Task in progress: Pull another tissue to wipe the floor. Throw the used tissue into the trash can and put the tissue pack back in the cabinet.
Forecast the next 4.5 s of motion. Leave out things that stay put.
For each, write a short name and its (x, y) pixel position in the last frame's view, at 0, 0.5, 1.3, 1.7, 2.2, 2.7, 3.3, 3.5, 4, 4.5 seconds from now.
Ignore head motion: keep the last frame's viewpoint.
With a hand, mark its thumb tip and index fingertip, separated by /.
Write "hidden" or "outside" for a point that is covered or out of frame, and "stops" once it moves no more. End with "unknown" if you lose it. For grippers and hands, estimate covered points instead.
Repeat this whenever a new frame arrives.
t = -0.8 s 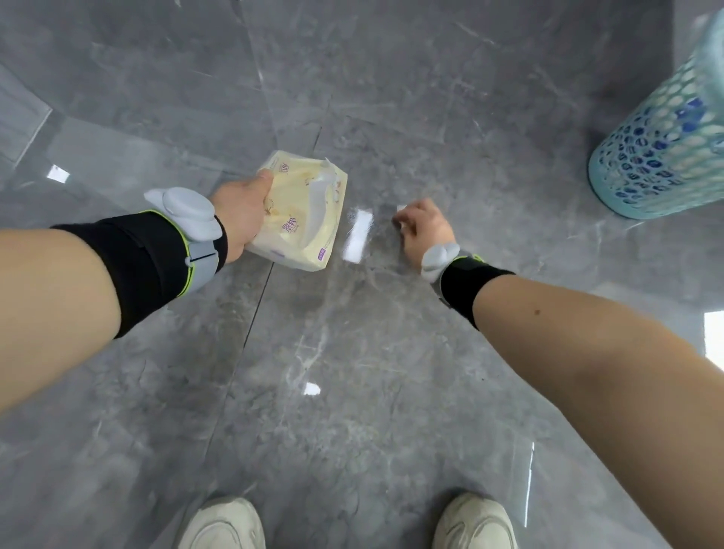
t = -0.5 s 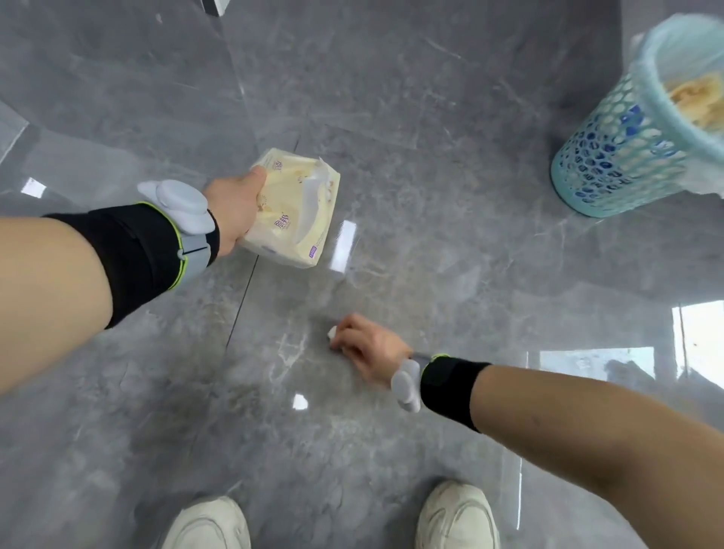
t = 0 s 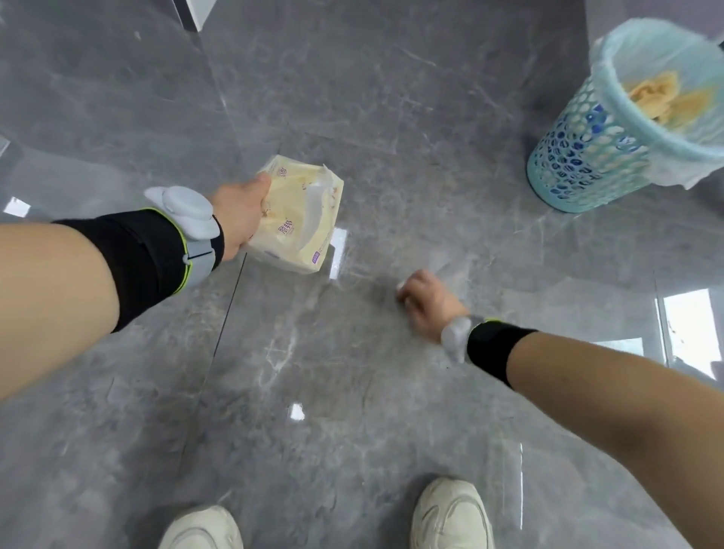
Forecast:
yellow tissue pack: (296, 214) (306, 207) (417, 143) (534, 39) hidden hidden hidden hidden hidden hidden
crumpled tissue: (402, 288) (348, 373) (551, 113) outside hidden hidden hidden hidden hidden hidden
left hand: (268, 171)/(270, 203) (277, 168)/(279, 198) (407, 84)/(402, 129) outside/(493, 28) unknown
right hand: (414, 300)/(403, 297) (363, 384)/(351, 383) (565, 111)/(561, 102) (723, 80)/(713, 57) unknown

